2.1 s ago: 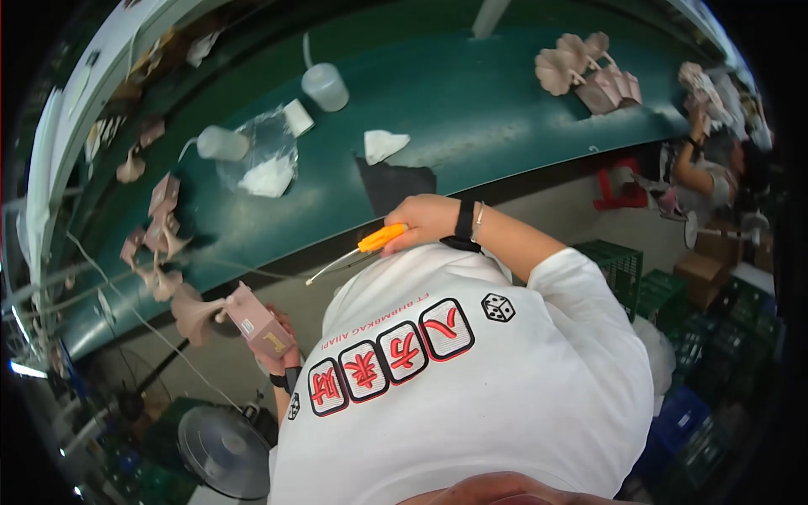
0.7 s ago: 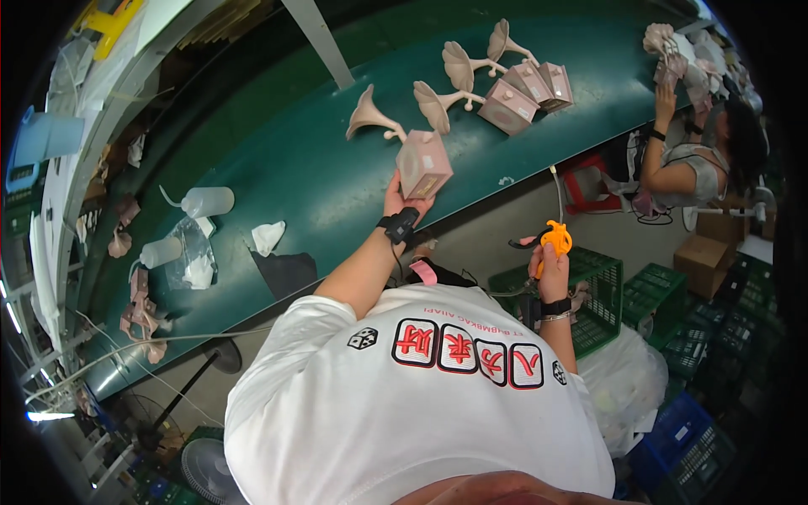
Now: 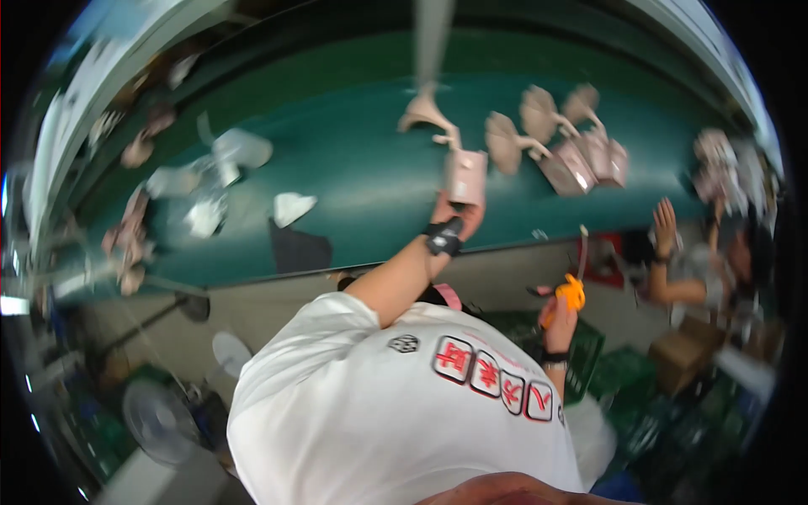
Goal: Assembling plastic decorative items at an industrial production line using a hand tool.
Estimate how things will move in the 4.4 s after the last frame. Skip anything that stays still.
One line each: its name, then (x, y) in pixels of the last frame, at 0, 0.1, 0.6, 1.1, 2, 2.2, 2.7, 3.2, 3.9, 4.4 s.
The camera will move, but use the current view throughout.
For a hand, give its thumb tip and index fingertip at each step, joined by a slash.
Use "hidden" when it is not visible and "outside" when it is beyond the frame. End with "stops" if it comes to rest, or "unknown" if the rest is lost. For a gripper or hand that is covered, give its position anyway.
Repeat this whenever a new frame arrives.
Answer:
orange air blow gun: (569, 295) (574, 293) (517, 259) (361, 291) (297, 279) (286, 318) (274, 354) (292, 389) (293, 348) (480, 331)
pink gramophone ornament: (466, 177) (470, 180) (493, 179) stops
pink gramophone ornament: (159, 120) (159, 120) (159, 120) (203, 102) (212, 203) (222, 277) (251, 375) (253, 400) (242, 454) (354, 211)
left hand: (439, 186)/(457, 181) (449, 185)/(471, 179) (377, 195)/(391, 206) (184, 105)/(185, 116) (132, 274)/(137, 253) (172, 342)/(161, 328) (225, 410)/(215, 393) (238, 432)/(238, 416) (240, 457)/(238, 434) (344, 232)/(324, 207)
right hand: (563, 291)/(550, 295) (568, 294)/(553, 296) (503, 266)/(495, 263) (354, 300)/(354, 288) (295, 291)/(294, 278) (292, 328)/(292, 313) (286, 364)/(289, 346) (298, 394)/(298, 375) (305, 357)/(304, 344) (463, 337)/(458, 334)

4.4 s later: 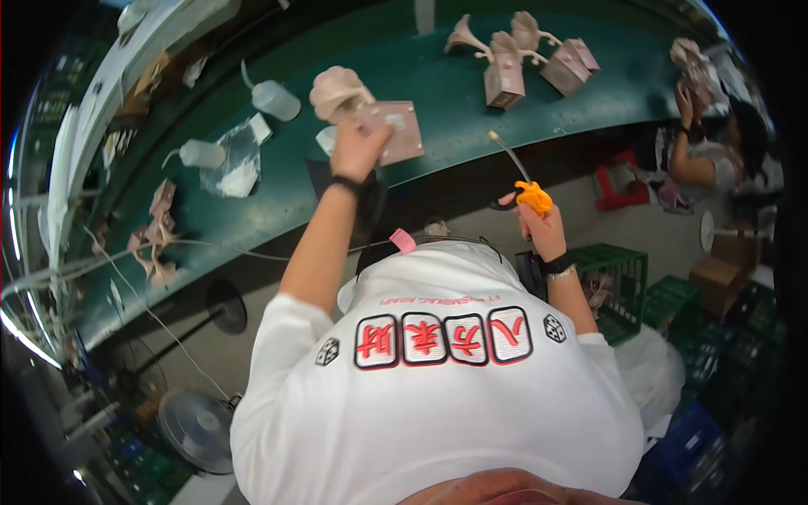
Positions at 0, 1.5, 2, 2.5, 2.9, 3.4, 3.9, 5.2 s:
orange air blow gun: (534, 198) (331, 209) (277, 220) (275, 213) (302, 217) (283, 254) (282, 285) (344, 218)
pink gramophone ornament: (390, 133) (486, 77) stops
pink gramophone ornament: (163, 198) (163, 198) (164, 190) (122, 208) (188, 299) (217, 352) (262, 364) (238, 283)
left hand: (388, 130)/(365, 119) (192, 193)/(177, 195) (166, 204)/(163, 208) (140, 212)/(145, 206) (201, 285)/(204, 278) (243, 358)/(240, 355) (249, 387)/(246, 381) (255, 311)/(254, 304)
right hand: (519, 207)/(513, 209) (329, 219)/(329, 206) (271, 230)/(288, 221) (277, 226)/(277, 209) (303, 231)/(302, 213) (292, 265)/(291, 241) (288, 288)/(287, 265) (343, 235)/(343, 225)

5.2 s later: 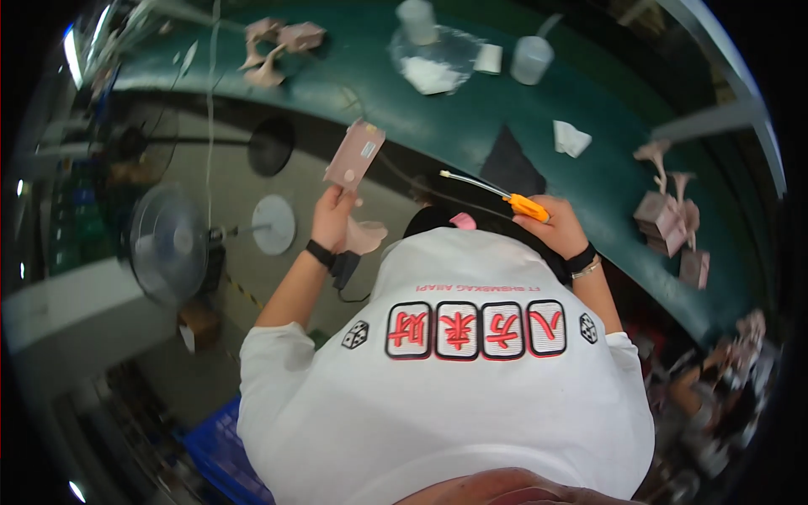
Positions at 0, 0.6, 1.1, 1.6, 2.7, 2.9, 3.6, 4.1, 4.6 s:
orange air blow gun: (528, 208) (588, 290) (581, 302) (585, 291) (559, 199) (532, 188) (526, 169) (518, 153) (602, 189)
pink gramophone ornament: (356, 155) (591, 181) (642, 187) (640, 193) (679, 277) stops
pink gramophone ornament: hidden outside outside outside outside outside outside outside (442, 74)
left hand: (352, 194)/(354, 186) (577, 149)/(580, 153) (636, 154)/(642, 150) (637, 198)/(631, 172) (419, 23)/(412, 22) outside outside outside (379, 87)/(391, 79)
right hand: (517, 220)/(519, 211) (577, 287)/(580, 282) (573, 295)/(577, 292) (578, 286)/(582, 283) (547, 205)/(549, 199) (522, 190)/(527, 188) (519, 171)/(524, 176) (516, 159)/(523, 160) (592, 202)/(598, 189)

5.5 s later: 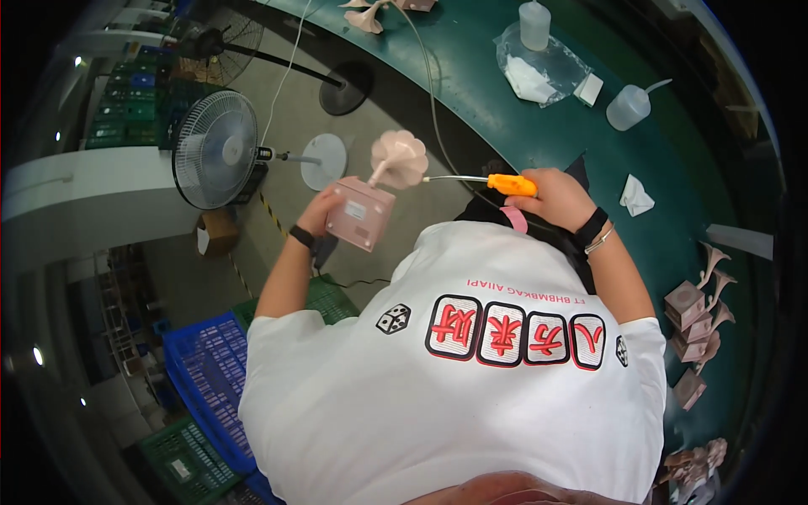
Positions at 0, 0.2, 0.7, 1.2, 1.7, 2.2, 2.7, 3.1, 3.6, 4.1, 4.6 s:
orange air blow gun: (511, 186) (519, 193) (527, 191) (529, 191) (550, 223) (649, 235) (675, 333) (648, 258) (401, 128) (363, 125) (348, 129)
pink gramophone ornament: (359, 212) (357, 202) (358, 207) (329, 222) (345, 203) (507, 160) (661, 148) stops
pink gramophone ornament: (339, 7) (339, 7) (339, 7) (339, 7) (339, 7) (339, 7) (339, 7) (339, 7) (267, 89) (267, 93) (226, 111)
left hand: (349, 199)/(359, 185) (349, 202)/(366, 194) (362, 212)/(388, 208) (333, 221)/(365, 213) (328, 193)/(369, 181) (540, 149)/(528, 115) (692, 167)/(678, 137) (564, 153)/(564, 140) (250, 81)/(234, 85) (241, 114)/(235, 113) (212, 118)/(211, 115)
right hand: (511, 203)/(529, 193) (519, 209)/(534, 198) (525, 207)/(539, 196) (526, 208)/(531, 194) (544, 241)/(559, 227) (640, 236)/(638, 230) (667, 321)/(667, 316) (632, 253)/(631, 247) (395, 134)/(408, 130) (357, 134)/(372, 130) (343, 139)/(357, 133)

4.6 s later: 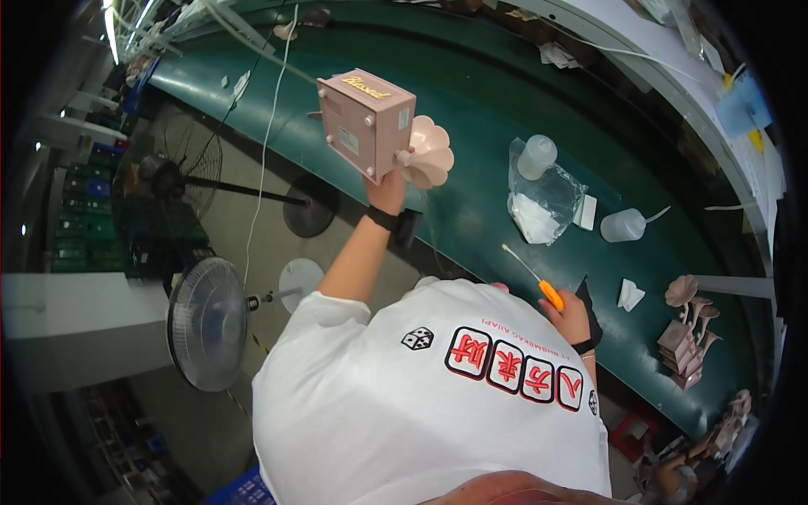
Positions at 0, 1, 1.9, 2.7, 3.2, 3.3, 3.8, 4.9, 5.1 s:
orange air blow gun: (550, 295) (513, 350) (503, 387) (540, 339) (651, 405) (641, 434) (592, 499) (619, 468) (612, 471)
pink gramophone ornament: (366, 124) (388, 365) (394, 397) (393, 304) (625, 298) (645, 329) (652, 381) (661, 331) (659, 334)
left hand: (399, 155)/(394, 146) (375, 394)/(379, 394) (411, 409)/(410, 401) (400, 380)/(399, 348) (598, 342)/(624, 329) (630, 353)/(649, 348) (655, 393)/(658, 394) (674, 360)/(679, 345) (683, 369)/(684, 346)
right hand: (544, 304)/(556, 304) (515, 366)/(526, 346) (508, 401)/(518, 381) (544, 357)/(548, 338) (647, 402)/(646, 397) (637, 428)/(638, 423) (595, 493)/(596, 491) (621, 462)/(621, 460) (615, 464)/(615, 462)

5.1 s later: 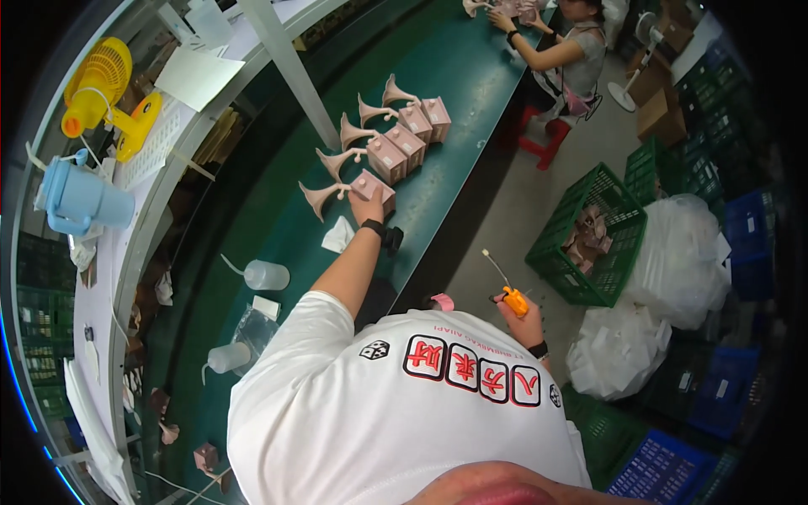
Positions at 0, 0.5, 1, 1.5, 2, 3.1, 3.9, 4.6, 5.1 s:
orange air blow gun: (514, 302) (517, 284) (444, 279) (319, 318) (294, 310) (316, 382) (331, 388) (358, 364) (400, 460)
pink gramophone ornament: (372, 193) (509, 167) stops
pink gramophone ornament: (158, 401) (158, 401) (158, 401) (158, 401) (164, 244) (251, 432) (294, 478) (284, 481) outside
left hand: (379, 185)/(355, 187) (391, 216)/(385, 210) (341, 288)/(339, 282) (179, 256)/(186, 262) (167, 211)/(161, 206) (259, 435)/(247, 437) (302, 480)/(305, 462) (299, 479)/(303, 463) outside
right hand: (500, 305)/(501, 299) (503, 294)/(503, 286) (441, 291)/(440, 288) (317, 327)/(329, 320) (290, 317)/(304, 322) (328, 388)/(330, 368) (342, 397)/(339, 378) (369, 376)/(366, 363) (411, 465)/(404, 458)

